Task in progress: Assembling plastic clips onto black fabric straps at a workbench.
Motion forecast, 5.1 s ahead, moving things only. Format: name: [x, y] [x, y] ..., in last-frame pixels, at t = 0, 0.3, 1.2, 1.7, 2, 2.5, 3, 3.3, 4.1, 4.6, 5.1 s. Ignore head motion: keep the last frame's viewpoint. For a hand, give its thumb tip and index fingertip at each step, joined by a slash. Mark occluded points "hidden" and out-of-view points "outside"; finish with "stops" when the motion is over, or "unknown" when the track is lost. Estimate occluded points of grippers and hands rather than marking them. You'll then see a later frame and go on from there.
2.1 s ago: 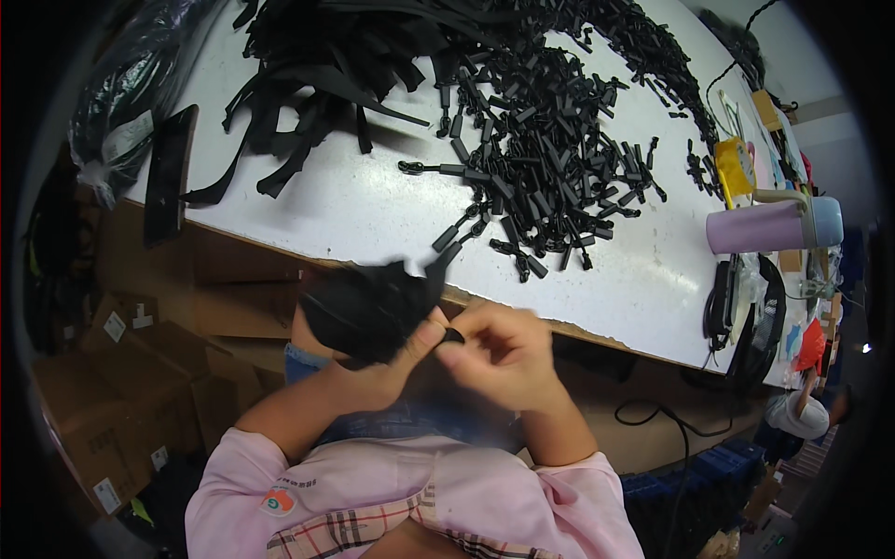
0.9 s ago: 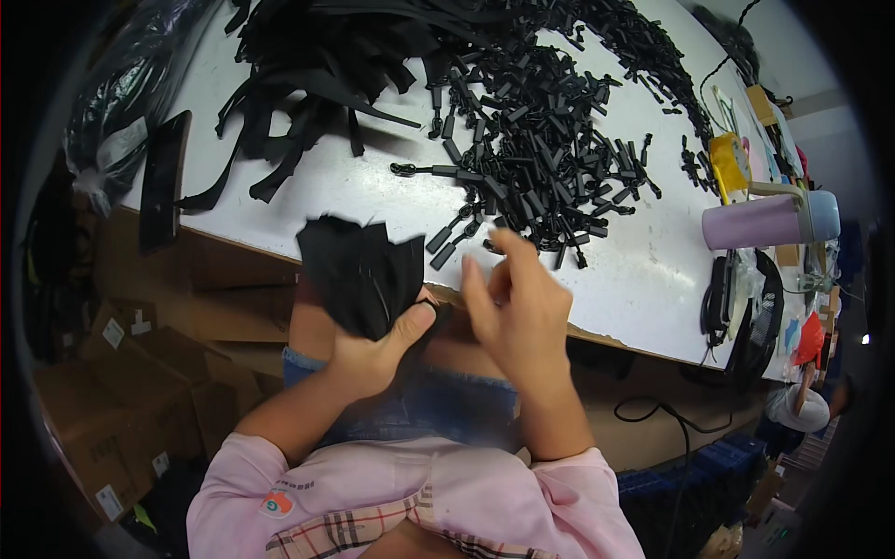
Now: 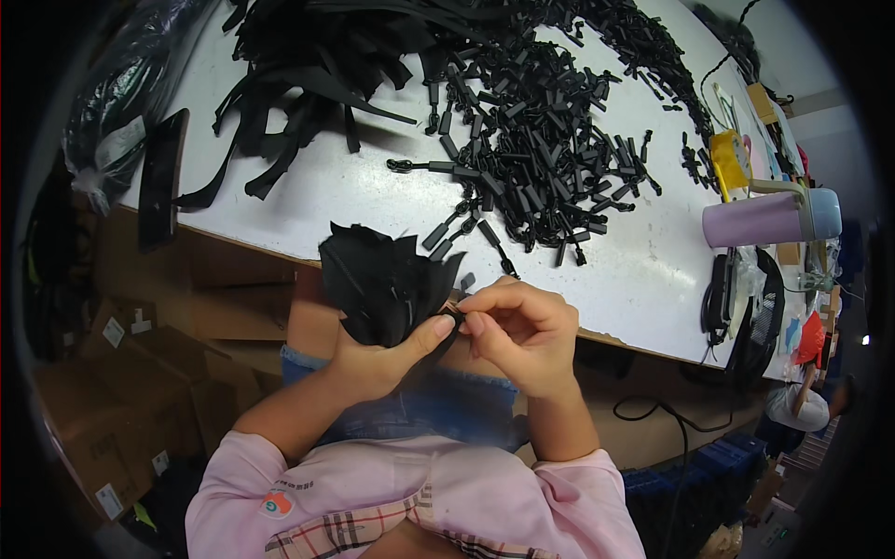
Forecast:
bundle of black fabric straps: [385, 286] [406, 290] [354, 296] [363, 282] [365, 296] [363, 296] [395, 275] [361, 286] [410, 416] [388, 300] [407, 308]
black plastic clip with pull tab: [498, 250] [498, 250] [498, 250] [498, 250] [498, 250] [498, 250] [498, 250] [498, 250] [498, 250] [482, 276] [466, 300]
left hand: [446, 324]/[447, 298] [442, 321]/[440, 294] [439, 323]/[441, 290] [443, 328]/[446, 305] [434, 323]/[437, 307] [434, 326]/[437, 315] [434, 328]/[430, 292] [436, 341]/[425, 319] [450, 361]/[458, 348] [451, 326]/[448, 304] [452, 330]/[453, 304]
right hand: [472, 321]/[466, 307] [460, 314]/[453, 298] [448, 321]/[457, 306] [455, 320]/[455, 317] [448, 327]/[448, 323] [435, 342]/[443, 328] [450, 303]/[457, 267] [453, 340]/[450, 334] [471, 340]/[474, 343] [495, 308]/[506, 293] [470, 320]/[476, 306]

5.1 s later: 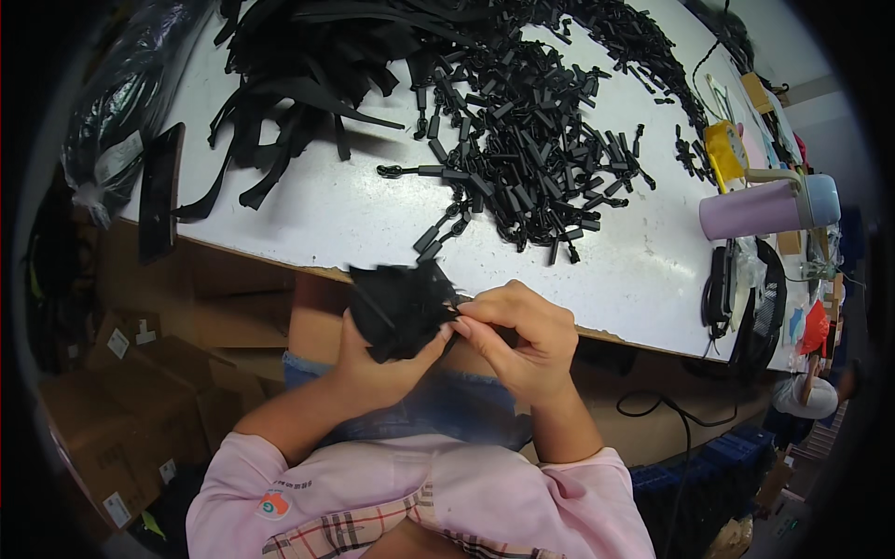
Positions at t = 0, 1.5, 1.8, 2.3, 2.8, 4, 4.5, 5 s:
bundle of black fabric straps: [401, 310] [365, 295] [348, 262] [406, 280] [363, 319] [403, 295] [365, 282] [384, 267]
left hand: [448, 331]/[447, 305] [439, 321]/[430, 314] [411, 298]/[411, 297] [442, 354]/[444, 304] [439, 333]/[435, 313] [451, 324]/[451, 301] [441, 317]/[440, 289] [446, 327]/[448, 296]
right hand: [465, 320]/[469, 307] [446, 332]/[455, 318] [410, 385]/[408, 365] [436, 326]/[451, 300] [460, 328]/[456, 325] [472, 320]/[470, 303] [456, 318]/[462, 307] [467, 320]/[467, 316]

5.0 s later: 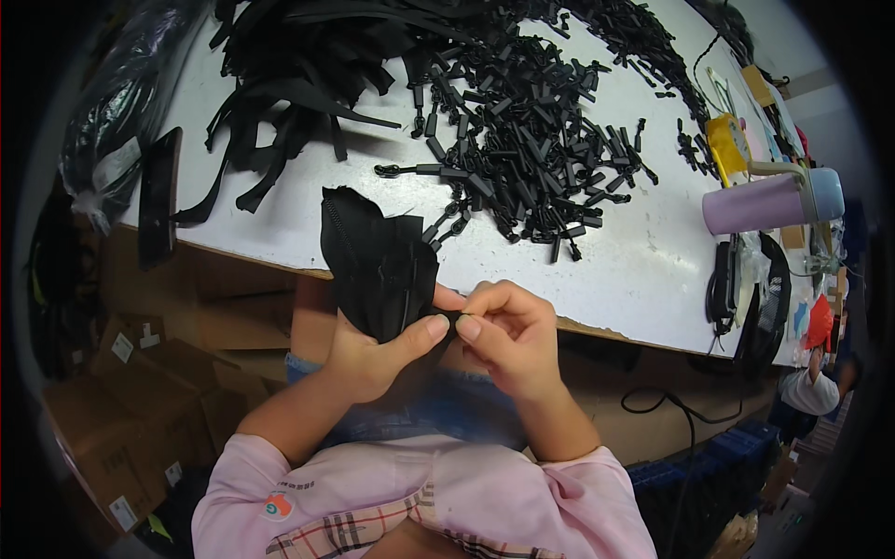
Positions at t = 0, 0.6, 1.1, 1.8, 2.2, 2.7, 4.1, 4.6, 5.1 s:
bundle of black fabric straps: [380, 268] [378, 267] [363, 243] [404, 267] [381, 269] [380, 418] [368, 280] [373, 281] [379, 287]
left hand: [444, 329]/[446, 297] [439, 321]/[434, 303] [395, 264]/[411, 268] [443, 346]/[436, 307] [440, 333]/[439, 313] [451, 367]/[456, 348] [443, 321]/[440, 291] [443, 326]/[447, 306] [440, 330]/[444, 310]
right hand: [466, 321]/[466, 317] [457, 334]/[456, 327] [411, 367]/[408, 336] [455, 324]/[471, 320] [460, 327]/[456, 317] [460, 337]/[456, 334] [460, 323]/[467, 310] [456, 323]/[458, 317] [451, 332]/[451, 329]

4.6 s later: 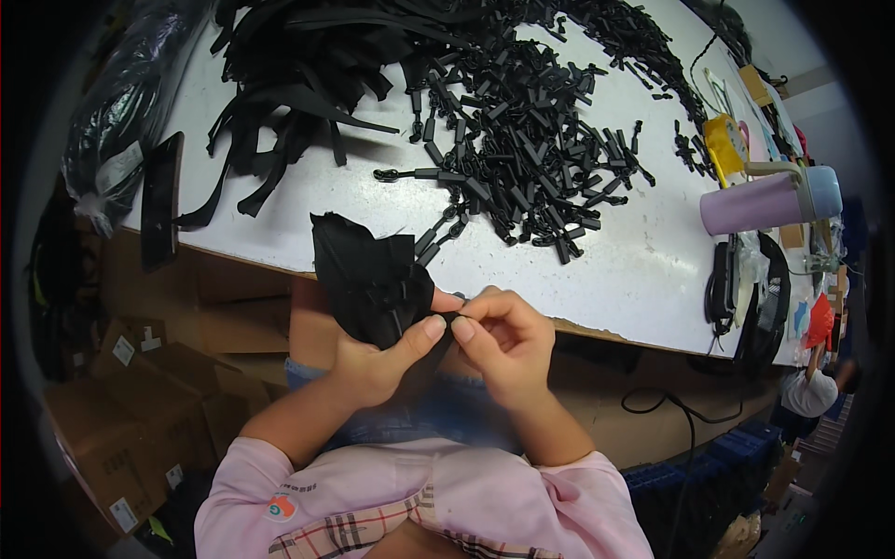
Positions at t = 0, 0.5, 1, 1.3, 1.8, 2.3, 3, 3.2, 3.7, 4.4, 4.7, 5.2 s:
bundle of black fabric straps: [373, 284] [380, 290] [373, 272] [353, 264] [412, 284] [376, 276] [399, 270] [391, 267] [407, 282] [370, 282] [370, 272] [377, 279]
black plastic clip with pull tab: hidden hidden hidden hidden hidden hidden [544, 226] [527, 243] [453, 273] [448, 281] [454, 294] [464, 291]
left hand: [442, 327]/[446, 308] [439, 331]/[443, 312] [432, 319]/[429, 312] [420, 301]/[418, 292] [444, 352]/[445, 316] [443, 326]/[433, 316] [445, 313]/[443, 296] [451, 308]/[447, 290] [450, 316]/[449, 293] [448, 319]/[441, 285] [441, 320]/[430, 294] [449, 322]/[447, 300]
right hand: [456, 324]/[458, 319] [450, 334]/[451, 330] [452, 327]/[457, 316] [428, 364]/[427, 341] [434, 325]/[437, 300] [456, 328]/[453, 325] [538, 243]/[546, 232] [528, 257]/[536, 239] [473, 315]/[463, 299] [460, 317]/[462, 298] [463, 320]/[467, 305] [462, 319]/[464, 313]

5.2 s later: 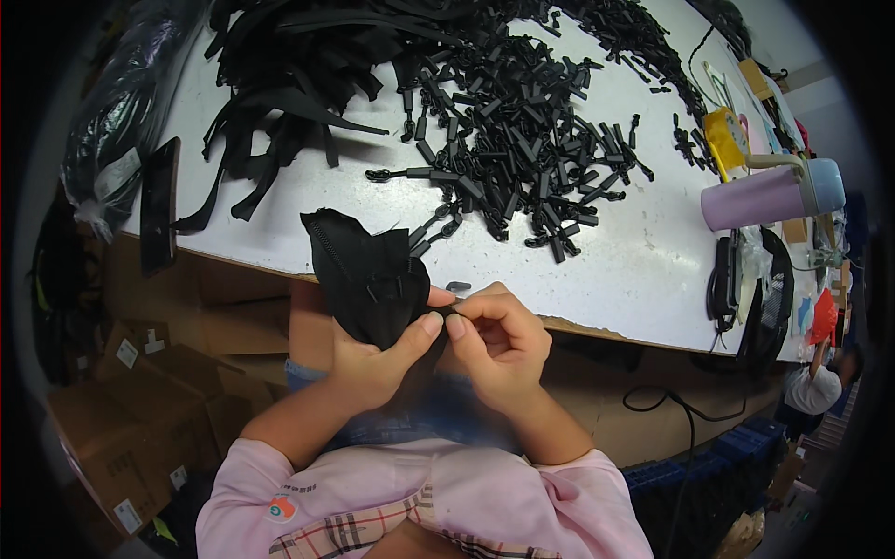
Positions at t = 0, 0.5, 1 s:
bundle of black fabric straps: [369, 279] [370, 266] [365, 251]
black plastic clip with pull tab: [457, 291] [451, 310] hidden
left hand: [442, 322]/[439, 300] [425, 321]/[429, 301] [415, 293]/[415, 285]
right hand: [455, 319]/[457, 313] [449, 328]/[450, 324] [416, 347]/[421, 307]

